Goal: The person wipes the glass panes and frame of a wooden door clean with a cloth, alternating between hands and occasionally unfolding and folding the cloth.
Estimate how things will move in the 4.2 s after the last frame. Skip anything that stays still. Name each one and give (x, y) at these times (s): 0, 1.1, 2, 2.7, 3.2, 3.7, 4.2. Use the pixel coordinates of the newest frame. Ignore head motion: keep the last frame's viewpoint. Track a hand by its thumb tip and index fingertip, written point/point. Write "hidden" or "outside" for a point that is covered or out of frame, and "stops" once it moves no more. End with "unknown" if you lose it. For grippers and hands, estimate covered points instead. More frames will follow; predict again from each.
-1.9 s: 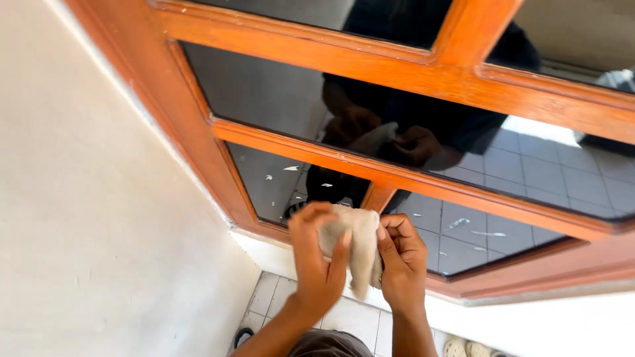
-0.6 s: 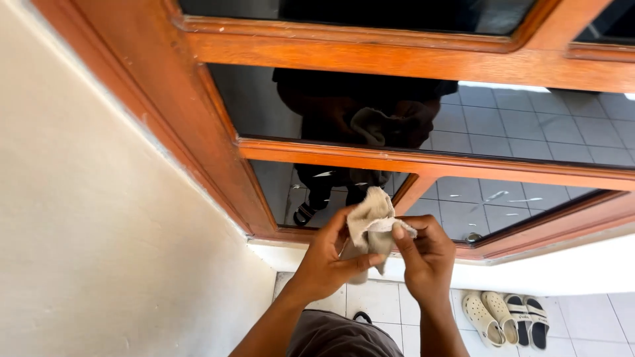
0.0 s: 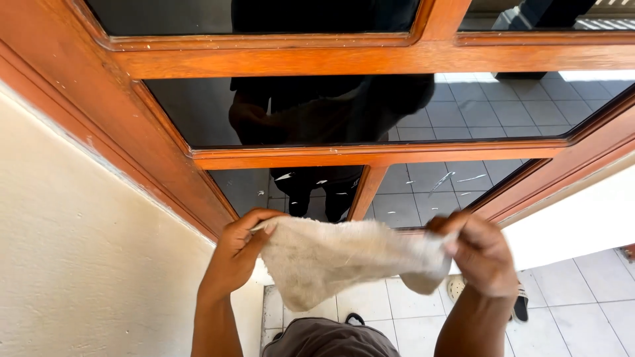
off-white cleaning cloth: (342, 256) (362, 259) (343, 216) (340, 225) (350, 234) (353, 237) (359, 235)
left hand: (273, 228)/(286, 221) (368, 236)/(372, 229) (338, 225)/(347, 211) (330, 211)/(332, 201) (340, 226)/(338, 217) (334, 231)/(345, 217) (332, 222)/(332, 216)
right hand: (446, 239)/(437, 241) (387, 237)/(398, 225) (359, 226)/(364, 208) (356, 223)/(357, 208) (380, 218)/(370, 228) (377, 241)/(384, 236) (410, 215)/(405, 208)

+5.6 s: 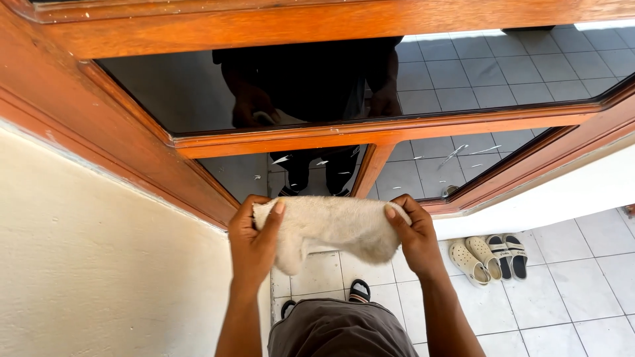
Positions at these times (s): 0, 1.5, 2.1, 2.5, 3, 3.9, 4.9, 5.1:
off-white cleaning cloth: (330, 228) outside hidden hidden hidden outside (326, 39) (102, 50)
left hand: (283, 207)/(281, 216) (42, 73)/outside unknown
right hand: (386, 212)/(382, 220) (410, 193)/(413, 180) (453, 81)/(452, 93) outside/(450, 14) (460, 0)/(459, 26) (504, 9)/(486, 31) (483, 7)/(476, 26) outside/(472, 27)

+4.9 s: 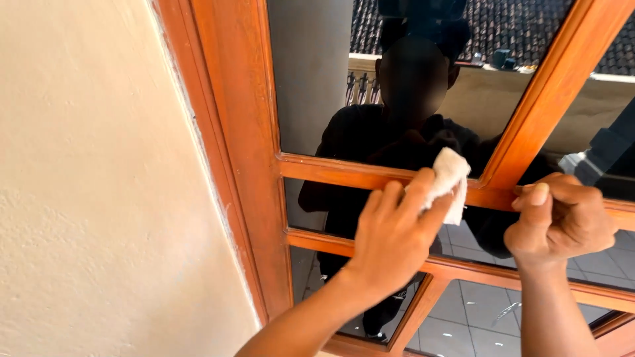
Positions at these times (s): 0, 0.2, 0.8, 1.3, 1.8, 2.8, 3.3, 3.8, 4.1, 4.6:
off-white cleaning cloth: (444, 184) (332, 168) (373, 168) (422, 221) (510, 91) (411, 118) (424, 165) (388, 85) (317, 134) (308, 127)
left hand: (422, 210)/(436, 185) (316, 195)/(328, 163) (364, 192)/(372, 165) (398, 251)/(413, 201) (323, 194)/(323, 163) (314, 206)/(323, 187) (312, 208)/(320, 190) (304, 211)/(309, 180) (291, 214)/(292, 182) (287, 217)/(290, 186)
right hand: (541, 188)/(538, 196) (536, 184)/(535, 196) (539, 188)/(534, 199) (417, 260)/(449, 203) (493, 118)/(489, 78) (406, 142)/(395, 118) (429, 186)/(411, 161) (393, 109)/(374, 87) (323, 137)/(303, 117) (301, 155)/(285, 142)

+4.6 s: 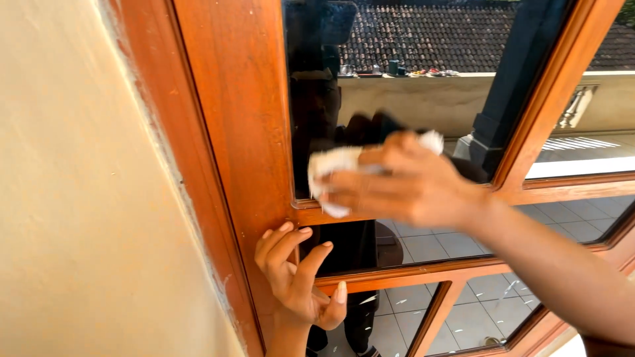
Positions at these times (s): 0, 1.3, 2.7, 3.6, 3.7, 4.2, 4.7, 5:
off-white cleaning cloth: (352, 174) (402, 188) (491, 161) (493, 85) (504, 47) (438, 54) (360, 102) (379, 19)
left hand: (340, 283)/(327, 244) (351, 297)/(335, 249) (354, 293)/(338, 254) (348, 289)/(337, 256) (347, 287)/(337, 256) (350, 288)/(338, 254) (349, 296)/(337, 257) (340, 292)/(330, 254)
right hand: (348, 207)/(330, 197) (401, 202)/(393, 199) (489, 171)/(480, 149) (488, 99)/(486, 104) (520, 73)/(510, 64) (440, 98)/(427, 88) (361, 134)/(351, 129) (414, 41)/(389, 31)

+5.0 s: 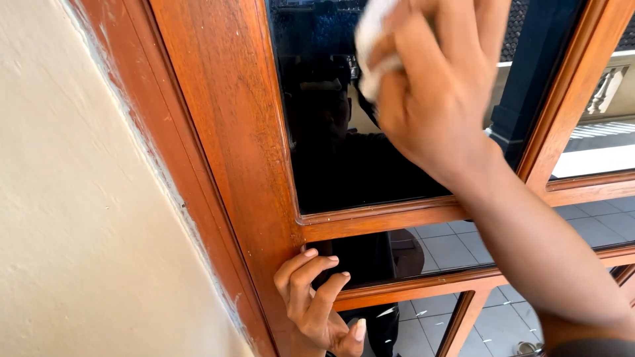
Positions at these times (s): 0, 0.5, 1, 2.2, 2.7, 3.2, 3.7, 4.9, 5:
off-white cleaning cloth: (379, 45) (385, 241) (435, 307) (305, 199) (245, 170) (251, 199) (267, 211) (321, 273) (333, 311)
left hand: (358, 316)/(346, 275) (391, 317)/(369, 275) (450, 343)/(391, 307) (311, 258)/(331, 212) (269, 224)/(275, 179) (288, 252)/(278, 211) (284, 250)/(298, 225) (342, 306)/(348, 284) (350, 334)/(354, 317)
right hand: (416, 63)/(389, 56) (397, 251)/(389, 250) outside/(471, 307) (488, 275)/(452, 232) (485, 268)/(450, 236) (478, 272)/(443, 235) (508, 343)/(465, 320) outside outside

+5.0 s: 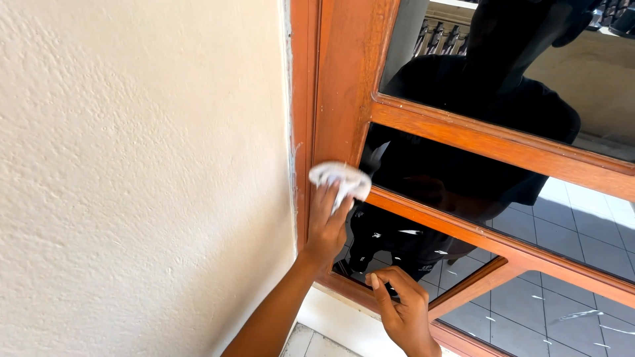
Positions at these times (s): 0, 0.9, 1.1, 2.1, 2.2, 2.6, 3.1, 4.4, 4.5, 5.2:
off-white cleaning cloth: (340, 182) (355, 255) (370, 259) (481, 248) (424, 230) (377, 214) (327, 147) (320, 207) (324, 183) (322, 195)
left hand: (343, 207)/(352, 194) (352, 276)/(349, 250) (354, 302)/(355, 252) (292, 238)/(303, 242) (294, 241)/(305, 246) (287, 237)/(297, 236) (292, 236)/(301, 237) (296, 241)/(305, 248) (296, 244)/(305, 248) (287, 253)/(296, 256)
right hand: (374, 278)/(371, 280) (366, 270)/(372, 241) (375, 270)/(381, 247) (455, 250)/(472, 240) (404, 235)/(413, 222) (375, 231)/(370, 213) (317, 166)/(303, 145) (307, 228)/(294, 214) (313, 202)/(293, 195) (303, 211)/(294, 206)

